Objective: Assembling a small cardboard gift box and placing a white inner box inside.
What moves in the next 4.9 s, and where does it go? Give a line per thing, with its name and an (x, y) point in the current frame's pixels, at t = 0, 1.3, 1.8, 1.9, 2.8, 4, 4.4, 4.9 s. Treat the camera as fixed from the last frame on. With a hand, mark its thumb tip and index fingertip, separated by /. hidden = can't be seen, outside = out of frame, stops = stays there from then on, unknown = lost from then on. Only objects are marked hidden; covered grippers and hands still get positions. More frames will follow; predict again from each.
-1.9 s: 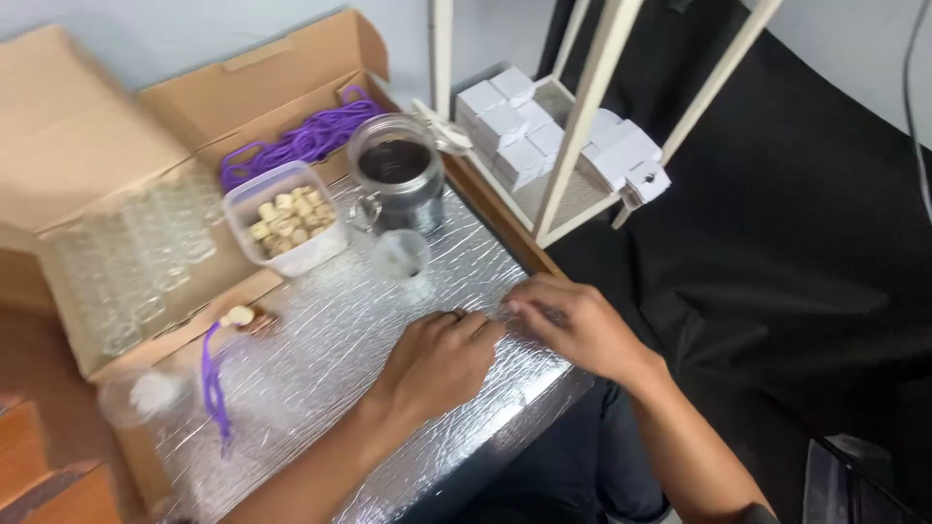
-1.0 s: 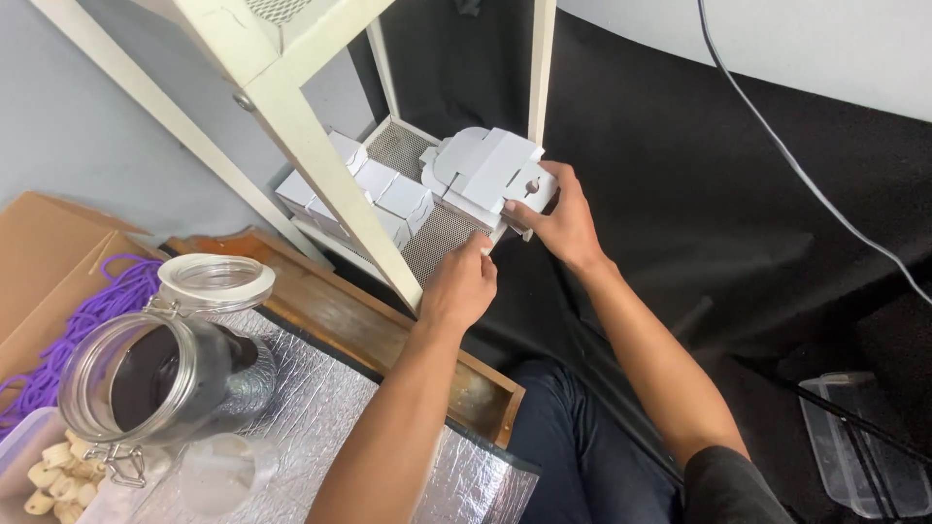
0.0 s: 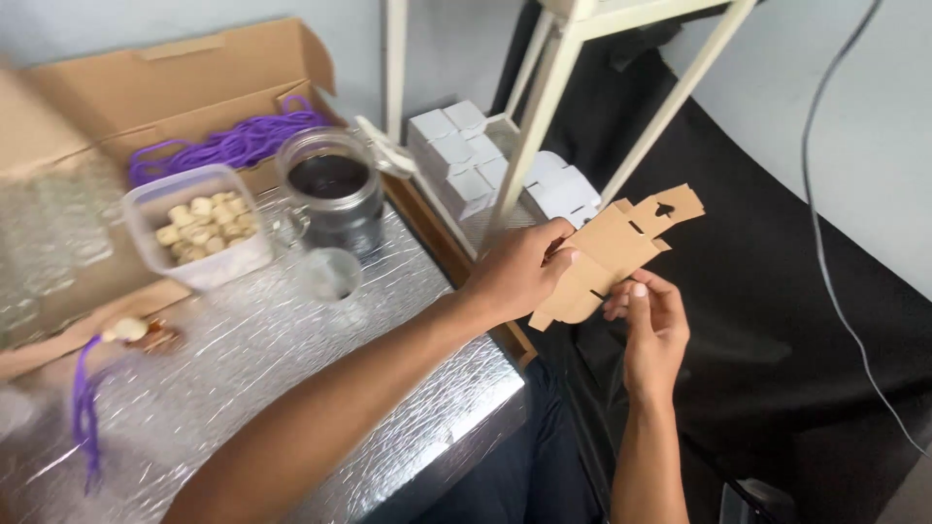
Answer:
small white and brown cardboard gift box: (604, 255) (87, 467) (27, 470) (15, 476) (27, 470) (58, 471) (46, 470) (26, 476)
left hand: (567, 253)/(569, 252) (100, 457)/(106, 466) (90, 456)/(95, 473) (87, 456)/(95, 471) (114, 486)/(108, 437) (150, 486)/(169, 451) (150, 465)/(151, 449) (142, 468)/(116, 394)
right hand: (639, 286)/(638, 272) (229, 381)/(260, 380) (167, 429)/(167, 412) (147, 452)/(126, 436) (169, 440)/(155, 438) (217, 461)/(173, 484) (205, 465)/(166, 485) (187, 470)/(124, 452)

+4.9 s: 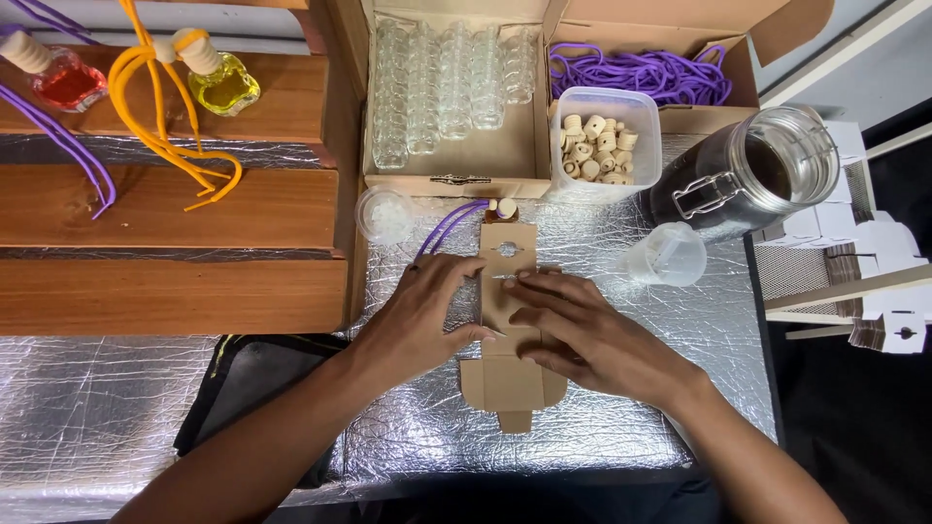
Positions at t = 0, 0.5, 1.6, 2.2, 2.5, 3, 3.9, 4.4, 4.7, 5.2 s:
left hand: (484, 333)/(486, 262) (483, 337)/(482, 276) (496, 333)/(495, 324) (495, 331)/(500, 320) (494, 331)/(498, 322) (491, 332)/(498, 323) (489, 333)/(499, 322) (490, 335)/(499, 322) (491, 328)/(508, 273) (498, 328)/(500, 258)
right hand: (524, 361)/(500, 321) (537, 331)/(518, 303) (575, 308)/(568, 300) (556, 326)/(534, 315) (542, 350)/(530, 328) (539, 340)/(540, 262) (542, 340)/(539, 273) (539, 340)/(539, 279) (541, 337)/(546, 274) (545, 333)/(557, 260)

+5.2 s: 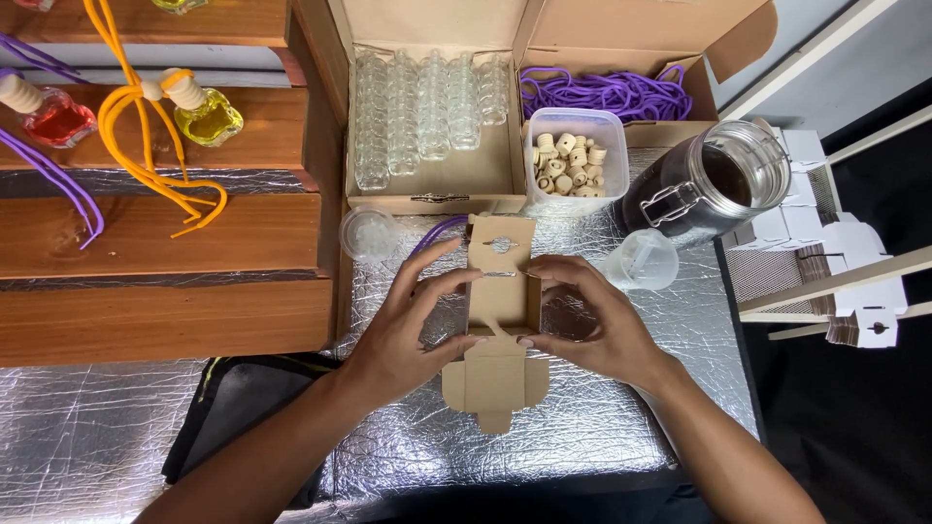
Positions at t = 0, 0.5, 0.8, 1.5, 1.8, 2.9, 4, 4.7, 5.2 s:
small white and brown cardboard gift box: (498, 329) (504, 329) (504, 328) (502, 326) (502, 328) (505, 343) (515, 360) (502, 349) (499, 348)
left hand: (478, 338)/(477, 271) (482, 342)/(457, 261) (474, 341)/(455, 289) (476, 342)/(457, 263) (473, 340)/(462, 269) (483, 349)/(490, 298) (480, 389)/(491, 301) (477, 383)/(480, 310) (484, 384)/(479, 312)
right hand: (525, 341)/(532, 270) (529, 340)/(537, 270) (534, 336)/(548, 278) (532, 335)/(546, 268) (531, 336)/(538, 260) (524, 347)/(508, 303) (523, 382)/(494, 325) (489, 396)/(491, 341) (490, 427)/(470, 366)

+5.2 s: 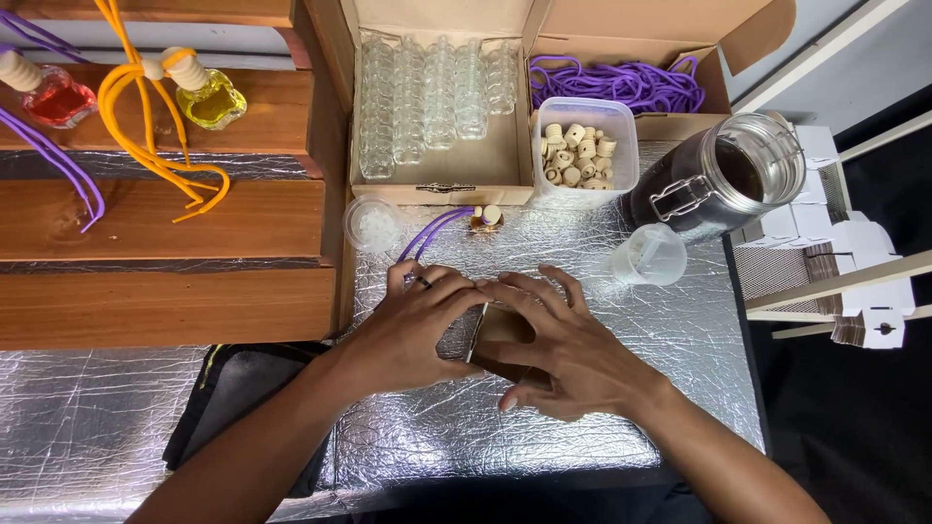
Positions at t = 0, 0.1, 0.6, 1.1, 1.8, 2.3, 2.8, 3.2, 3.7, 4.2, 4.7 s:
small white and brown cardboard gift box: (504, 341) (502, 339) (498, 320) (487, 255) (494, 256) (504, 275) (501, 282) (501, 282) (498, 282) (499, 302) (511, 291)
left hand: (488, 377)/(484, 304) (481, 373)/(483, 303) (466, 365)/(467, 289) (489, 336)/(412, 269) (462, 305)/(451, 257) (470, 294)/(475, 258) (468, 286)/(477, 278) (468, 283)/(481, 274) (464, 285)/(452, 253) (460, 287)/(466, 275) (489, 337)/(471, 268)
right hand: (494, 419)/(473, 358) (497, 393)/(500, 341) (557, 369)/(516, 310) (517, 346)/(517, 295) (539, 309)/(535, 254) (547, 277)/(533, 257) (540, 272)/(522, 260) (536, 279)/(518, 266) (539, 292)/(547, 256) (535, 288)/(528, 271) (546, 269)/(540, 258)

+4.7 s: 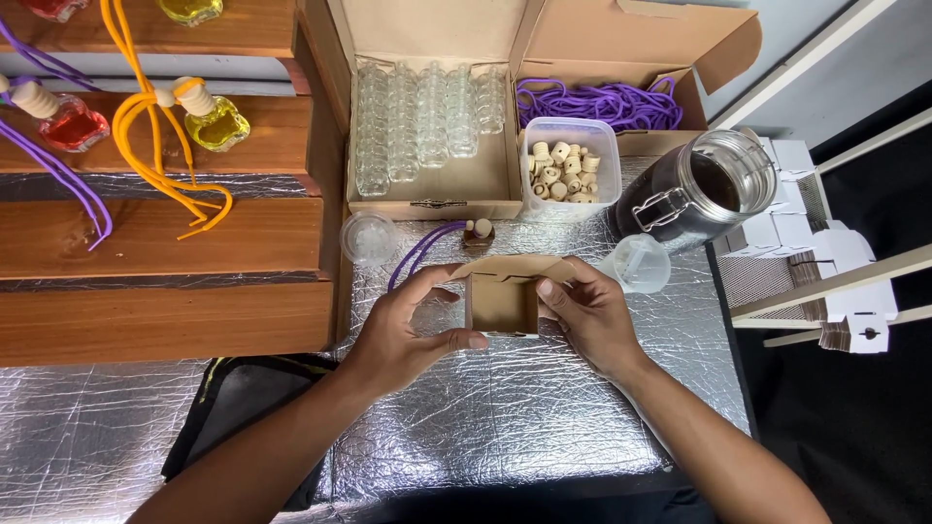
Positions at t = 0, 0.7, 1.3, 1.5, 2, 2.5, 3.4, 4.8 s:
small white and brown cardboard gift box: (502, 298) (493, 281) (496, 278) (496, 278) (498, 286) (508, 320) (500, 292) (497, 281)
left hand: (482, 343)/(464, 278) (468, 324)/(450, 270) (469, 324)/(455, 280) (466, 328)/(440, 263) (469, 341)/(455, 270) (478, 372)/(480, 294) (469, 341)/(461, 276) (471, 329)/(425, 276)
right hand: (536, 277)/(530, 267) (527, 326)/(542, 272) (530, 315)/(540, 266) (529, 318)/(536, 267) (528, 328)/(535, 265) (538, 367)/(523, 300) (542, 332)/(530, 281) (533, 324)/(536, 265)

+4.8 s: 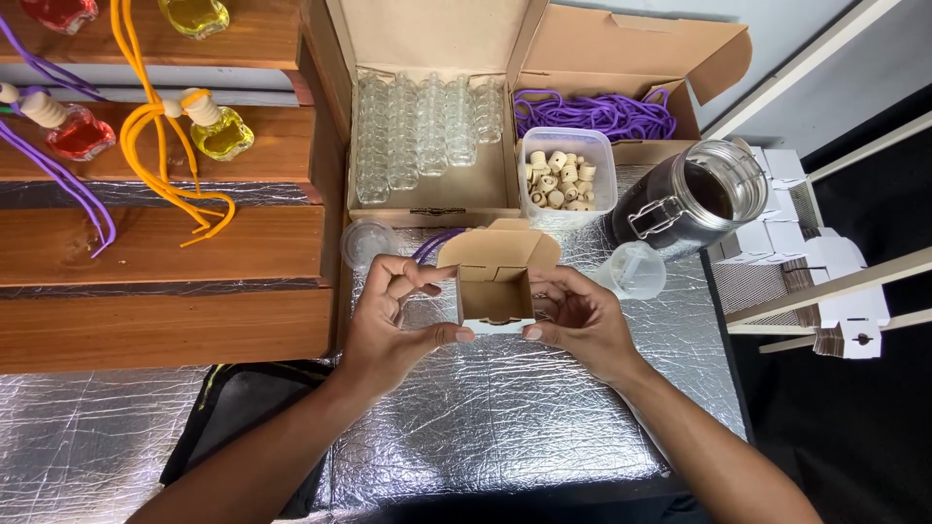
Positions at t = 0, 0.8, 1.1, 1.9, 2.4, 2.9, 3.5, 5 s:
small white and brown cardboard gift box: (495, 288) (497, 298) (498, 301) (493, 296) (451, 258) (438, 256) (457, 259) (496, 287)
small amber bottle with wooden cap and purple cord: (478, 236) (478, 236) (478, 236) (478, 236) hidden hidden (505, 355) (502, 305)
left hand: (470, 335)/(425, 283) (472, 355)/(451, 282) (471, 354)/(455, 283) (466, 350)/(450, 278) (444, 320)/(403, 262) (436, 317)/(387, 258) (450, 320)/(404, 255) (469, 346)/(476, 285)
right hand: (531, 330)/(534, 272) (528, 342)/(532, 275) (525, 347)/(525, 270) (532, 336)/(533, 277) (526, 299)/(518, 279) (476, 278)/(469, 246) (526, 362)/(507, 343) (519, 315)/(517, 291)

